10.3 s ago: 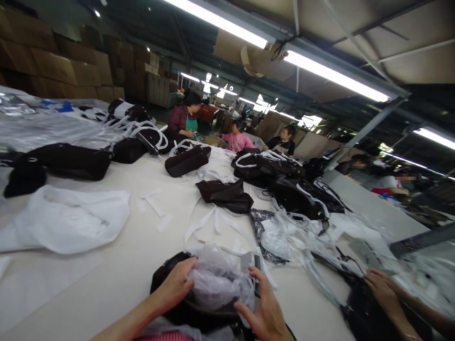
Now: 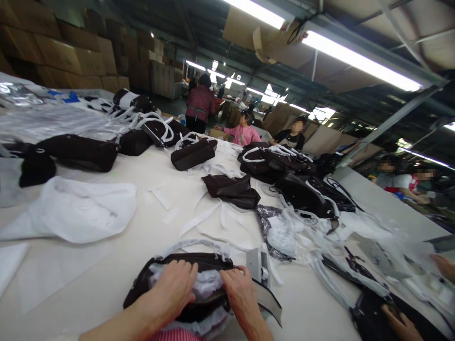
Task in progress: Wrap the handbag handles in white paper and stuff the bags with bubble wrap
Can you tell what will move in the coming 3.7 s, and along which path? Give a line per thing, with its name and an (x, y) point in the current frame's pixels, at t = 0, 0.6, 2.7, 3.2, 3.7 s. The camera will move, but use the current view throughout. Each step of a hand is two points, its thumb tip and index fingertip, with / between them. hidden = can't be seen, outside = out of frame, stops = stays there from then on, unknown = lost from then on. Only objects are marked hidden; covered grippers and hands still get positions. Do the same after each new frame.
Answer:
black handbag with wrapped handles: (193, 294) (189, 294) (186, 278) (175, 273) (179, 281)
crumpled translucent bubble wrap: (201, 282) (193, 291) (162, 297) (198, 273) (172, 277)
left hand: (187, 297)/(194, 268) (166, 290)/(175, 284) (135, 297)/(148, 279) (149, 304)/(161, 298) (138, 286)/(149, 292)
right hand: (227, 279)/(220, 281) (217, 300)/(205, 277) (165, 297)/(150, 292) (164, 290)/(157, 276) (210, 284)/(192, 275)

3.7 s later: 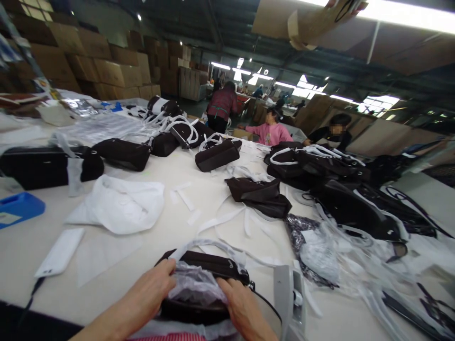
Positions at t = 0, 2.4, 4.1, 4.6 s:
black handbag with wrapped handles: (203, 289) (197, 294) (176, 287) (173, 304)
crumpled translucent bubble wrap: (196, 284) (199, 275) (170, 270) (167, 279)
left hand: (164, 286)/(173, 293) (159, 260)/(168, 256) (231, 324)/(227, 338) (226, 299)/(220, 317)
right hand: (234, 297)/(215, 283) (270, 293)/(266, 286) (227, 320)/(224, 295) (231, 304)/(234, 305)

